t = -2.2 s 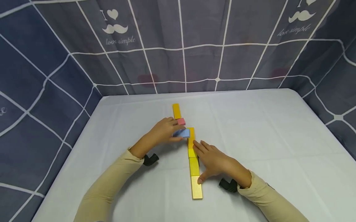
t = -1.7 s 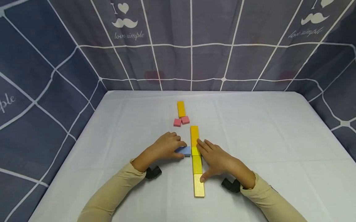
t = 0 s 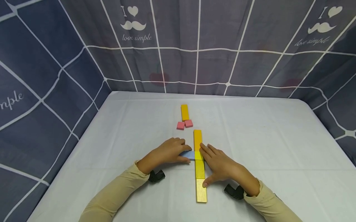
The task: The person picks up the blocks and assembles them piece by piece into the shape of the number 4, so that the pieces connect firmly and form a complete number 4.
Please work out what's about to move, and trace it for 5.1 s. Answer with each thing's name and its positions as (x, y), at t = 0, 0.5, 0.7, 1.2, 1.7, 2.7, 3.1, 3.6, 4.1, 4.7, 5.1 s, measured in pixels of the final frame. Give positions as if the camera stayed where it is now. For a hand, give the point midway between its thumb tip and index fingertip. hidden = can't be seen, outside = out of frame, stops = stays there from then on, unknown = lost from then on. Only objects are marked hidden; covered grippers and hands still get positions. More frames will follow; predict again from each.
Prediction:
pink square block: (181, 125) (181, 125) (181, 125) (179, 129) (179, 130) (172, 153) stops
left hand: (188, 159) (186, 149) (184, 142) (181, 136) (178, 135) (171, 157) (171, 158) (171, 158) (171, 159) (172, 156) (177, 131)

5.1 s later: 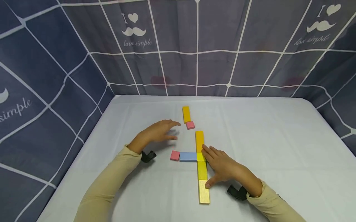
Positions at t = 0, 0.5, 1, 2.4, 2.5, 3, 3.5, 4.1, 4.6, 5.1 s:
yellow rectangular block: (187, 114) (187, 114) (181, 126) (179, 139) stops
left hand: (178, 133) (187, 116) (181, 129) (178, 144) (178, 144) (179, 144) (178, 142) (179, 142) (184, 134) (192, 131)

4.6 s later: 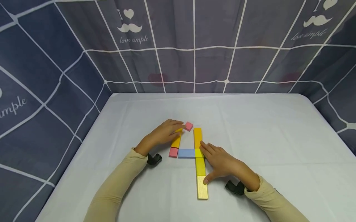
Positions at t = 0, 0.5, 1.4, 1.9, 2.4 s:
pink square block: (189, 126) (190, 126) (181, 124) stops
left hand: (182, 131) (190, 128) (179, 126) (180, 130) (180, 131)

